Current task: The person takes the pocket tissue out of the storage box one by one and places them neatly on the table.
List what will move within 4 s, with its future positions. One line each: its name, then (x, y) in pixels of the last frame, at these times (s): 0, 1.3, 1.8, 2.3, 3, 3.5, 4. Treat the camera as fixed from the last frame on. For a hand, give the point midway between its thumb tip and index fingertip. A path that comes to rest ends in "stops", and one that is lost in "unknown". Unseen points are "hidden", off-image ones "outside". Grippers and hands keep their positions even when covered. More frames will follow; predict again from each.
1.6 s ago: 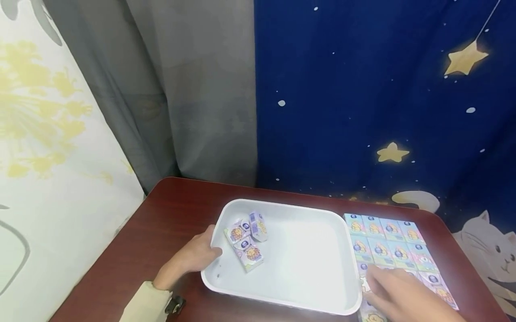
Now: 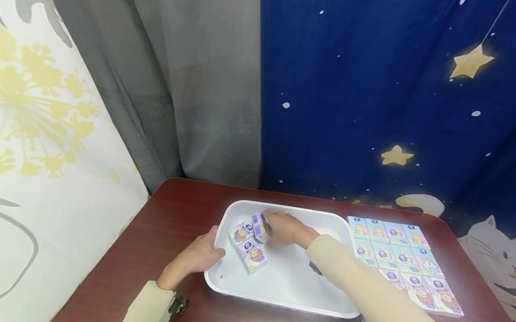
purple tissue pack with yellow cartoon: (260, 227) (273, 230) (282, 228) (293, 231) (306, 240) (316, 248) (332, 257)
right hand: (260, 229) (273, 231) (282, 229) (293, 232) (305, 242) (316, 249) (332, 260)

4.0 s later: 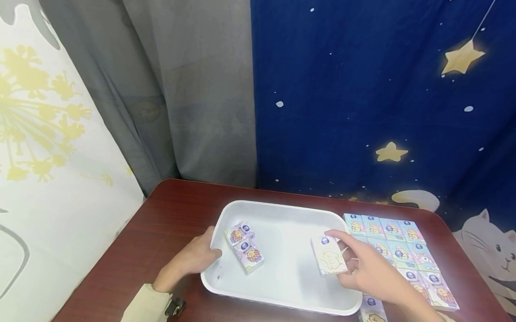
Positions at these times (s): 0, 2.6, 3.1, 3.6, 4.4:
purple tissue pack with yellow cartoon: (328, 255) hidden hidden (399, 313) hidden

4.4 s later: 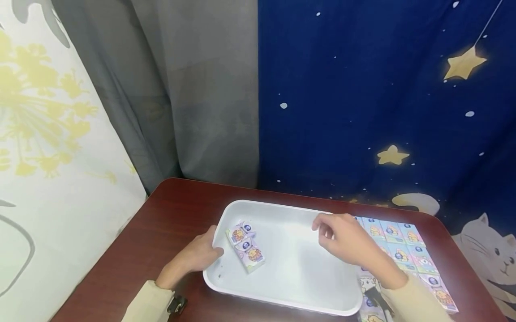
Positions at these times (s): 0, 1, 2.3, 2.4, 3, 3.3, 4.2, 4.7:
purple tissue pack with orange cartoon: (251, 255) (251, 255) (274, 254) (277, 253) (290, 245) (297, 244) (326, 252) (347, 263)
right hand: (313, 234) (250, 251) (275, 252) (278, 250) (292, 244) (298, 243) (325, 253) (347, 265)

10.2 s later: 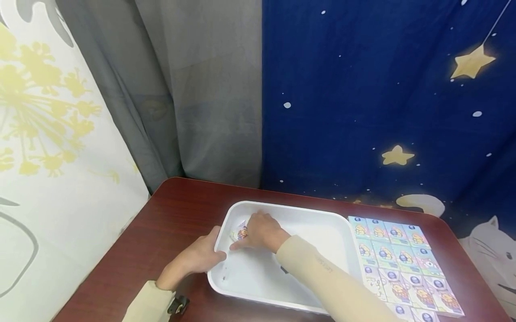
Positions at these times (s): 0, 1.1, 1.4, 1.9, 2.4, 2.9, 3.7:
purple tissue pack with orange cartoon: (241, 232) (258, 229) (262, 226) (274, 225) (296, 225) (321, 232) (349, 247)
right hand: (240, 239) (257, 232) (261, 229) (273, 229) (294, 229) (319, 236) (347, 247)

